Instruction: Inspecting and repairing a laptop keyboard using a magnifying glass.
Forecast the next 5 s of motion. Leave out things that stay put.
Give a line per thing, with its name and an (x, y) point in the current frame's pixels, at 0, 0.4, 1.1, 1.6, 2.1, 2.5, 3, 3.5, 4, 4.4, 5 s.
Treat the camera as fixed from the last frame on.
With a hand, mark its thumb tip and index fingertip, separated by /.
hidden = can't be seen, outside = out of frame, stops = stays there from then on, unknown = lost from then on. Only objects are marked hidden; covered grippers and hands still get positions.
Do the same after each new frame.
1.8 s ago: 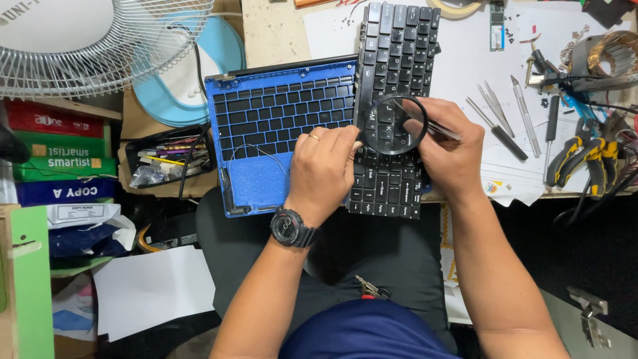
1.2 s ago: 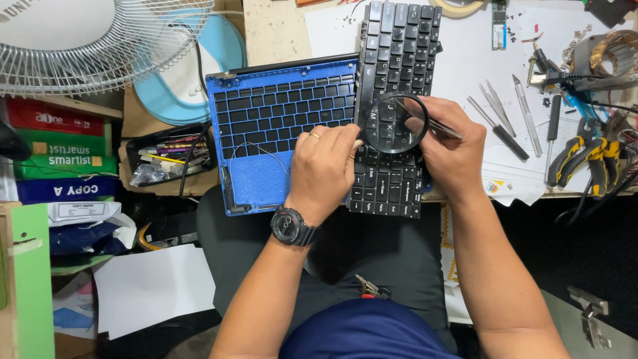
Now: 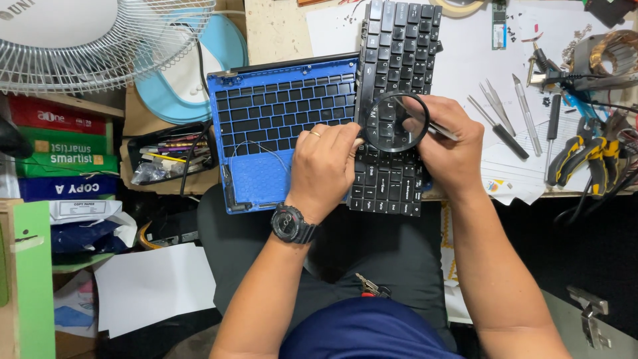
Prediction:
right hand: (406, 124)/(410, 101) (408, 124)/(411, 100) (412, 124)/(417, 107) (417, 125)/(421, 110) stops

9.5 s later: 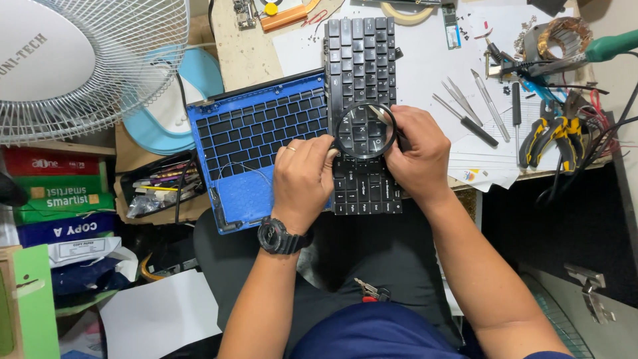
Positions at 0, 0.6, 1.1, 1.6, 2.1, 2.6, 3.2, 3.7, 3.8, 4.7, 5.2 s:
right hand: (386, 129)/(388, 112) (385, 127)/(386, 112) (387, 122)/(393, 109) (386, 124)/(389, 111) (384, 127)/(388, 119) (379, 123)/(385, 116) (384, 121)/(387, 113) (381, 123)/(383, 114) (380, 123)/(382, 115) (379, 122)/(382, 113) (375, 122)/(379, 111)

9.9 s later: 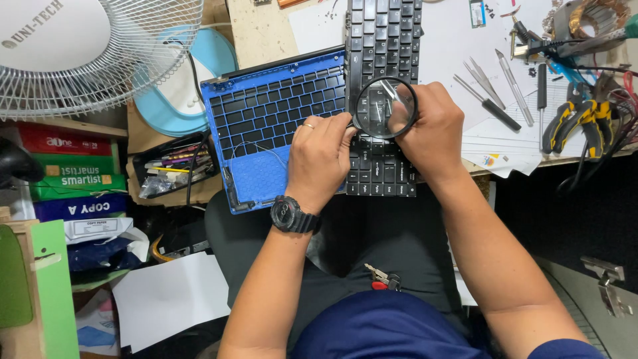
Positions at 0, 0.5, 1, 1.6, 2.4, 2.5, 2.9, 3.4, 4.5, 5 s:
right hand: (395, 103)/(401, 91) (394, 103)/(400, 91) (394, 106)/(400, 90) (396, 105)/(401, 91) (393, 104)/(398, 91) (391, 103)/(398, 91) (388, 107)/(399, 94) (384, 113)/(394, 102) stops

